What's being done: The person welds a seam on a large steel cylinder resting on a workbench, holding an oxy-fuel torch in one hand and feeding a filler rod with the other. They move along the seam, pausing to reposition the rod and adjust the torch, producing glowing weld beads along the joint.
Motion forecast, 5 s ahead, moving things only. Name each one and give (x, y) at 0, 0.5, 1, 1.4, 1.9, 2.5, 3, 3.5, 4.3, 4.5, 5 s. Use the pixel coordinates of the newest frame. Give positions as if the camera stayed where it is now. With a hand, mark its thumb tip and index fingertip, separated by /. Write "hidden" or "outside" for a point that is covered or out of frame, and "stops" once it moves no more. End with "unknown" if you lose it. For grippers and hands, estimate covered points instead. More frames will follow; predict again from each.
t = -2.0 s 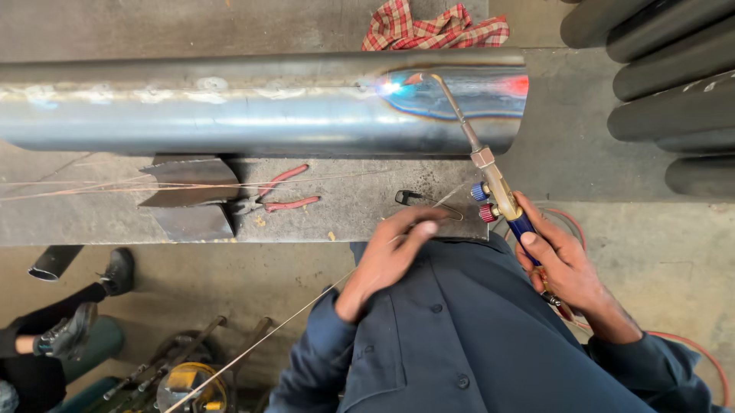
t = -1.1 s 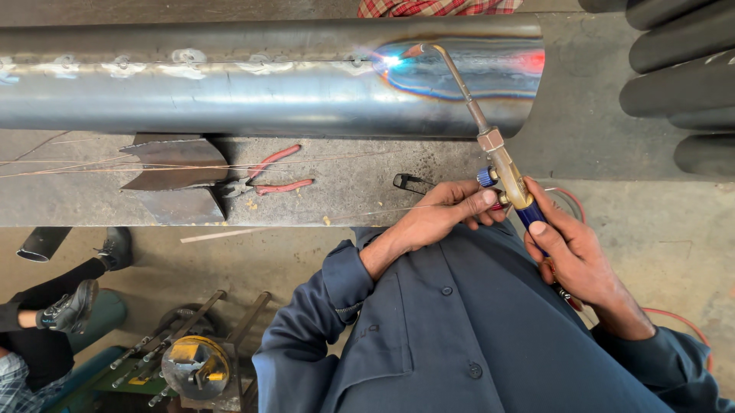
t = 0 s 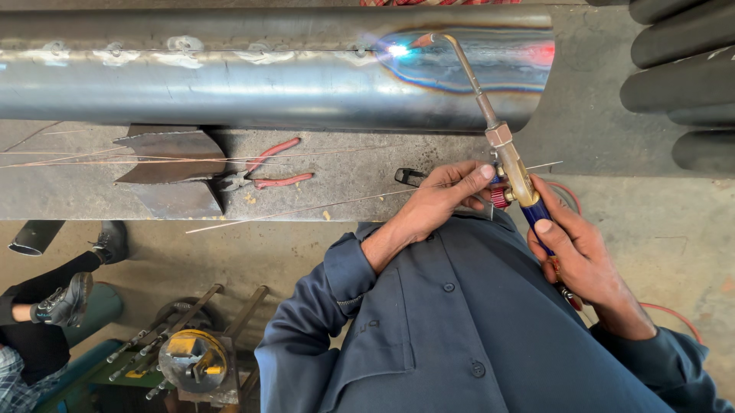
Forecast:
thin filler rod: (377, 196) (287, 240) (253, 220) (261, 225) (275, 223) stops
left hand: (485, 172)/(502, 176) (412, 205)/(431, 193) (303, 171)/(295, 166) (305, 167)/(307, 162) (304, 170)/(310, 160) (309, 167)/(305, 163) (313, 163)/(304, 170) (316, 161)/(304, 170) (318, 161)/(307, 169) stops

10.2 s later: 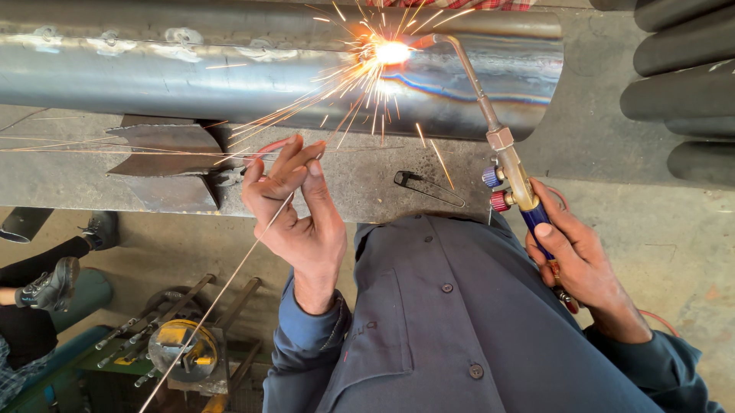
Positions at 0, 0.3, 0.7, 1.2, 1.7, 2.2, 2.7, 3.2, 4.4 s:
thin filler rod: (264, 231) (263, 231) (259, 232) (255, 232) (253, 231) (249, 231) stops
left hand: (311, 165)/(300, 170) (309, 165)/(296, 165) (308, 159)/(296, 164) (306, 157)/(294, 164) (307, 155)/(293, 162) (305, 154)/(292, 163) (304, 156)/(286, 159) (292, 169)/(277, 177) (298, 158)/(282, 161)

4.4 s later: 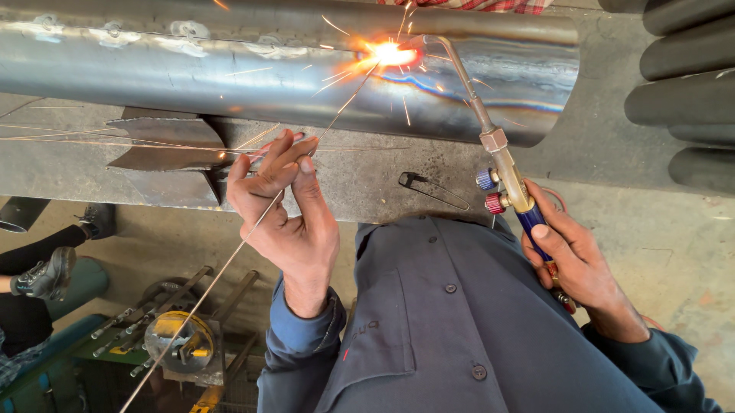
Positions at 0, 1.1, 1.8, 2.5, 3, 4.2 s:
left hand: (305, 159)/(289, 162) (294, 170)/(278, 178) (301, 163)/(283, 169) (299, 163)/(281, 166) (293, 168)/(275, 176) (300, 165)/(281, 173)

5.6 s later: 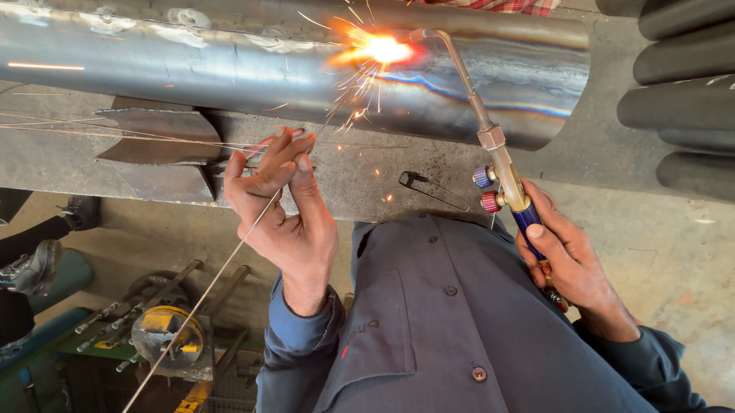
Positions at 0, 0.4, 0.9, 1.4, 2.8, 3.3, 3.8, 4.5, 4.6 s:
oxy-fuel welding torch: (501, 159) (498, 159) (483, 161) (482, 144) (521, 150) (519, 155) (520, 157) (522, 151) (515, 153)
thin filler rod: (248, 234) (244, 235) (222, 241) hidden (378, 248) (357, 233) (364, 243) (254, 290) (239, 281)
left hand: (302, 159)/(286, 166) (302, 156)/(285, 161) (272, 199)/(262, 193) (327, 187)/(335, 184) (503, 205)/(511, 201) (494, 175)/(507, 171) (496, 178)/(508, 180) (389, 215)/(411, 198) (327, 209)/(335, 204)
right hand: (531, 227)/(522, 182) (528, 226)/(518, 182) (512, 225)/(501, 175) (500, 211)/(498, 164) (540, 222)/(535, 166) (541, 228)/(536, 174) (544, 229)/(537, 176) (544, 228)/(543, 177) (540, 228)/(537, 180)

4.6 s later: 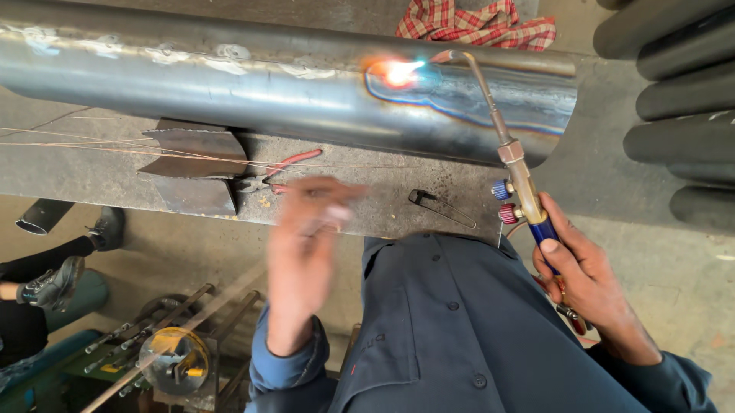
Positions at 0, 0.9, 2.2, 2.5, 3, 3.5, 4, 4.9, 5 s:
oxy-fuel welding torch: (519, 173) (508, 178) (506, 181) stops
thin filler rod: (258, 273) (263, 218) (267, 234) (268, 234) (267, 233) (266, 230) stops
left hand: (341, 211)/(349, 207) (314, 163)/(308, 159) (323, 166)/(312, 174) (325, 164)/(316, 173) (324, 162)/(315, 173) (322, 159)/(313, 170) stops
right hand: (547, 245)/(542, 200) (540, 247)/(533, 202) (538, 248)/(531, 204) (537, 246)/(529, 202) stops

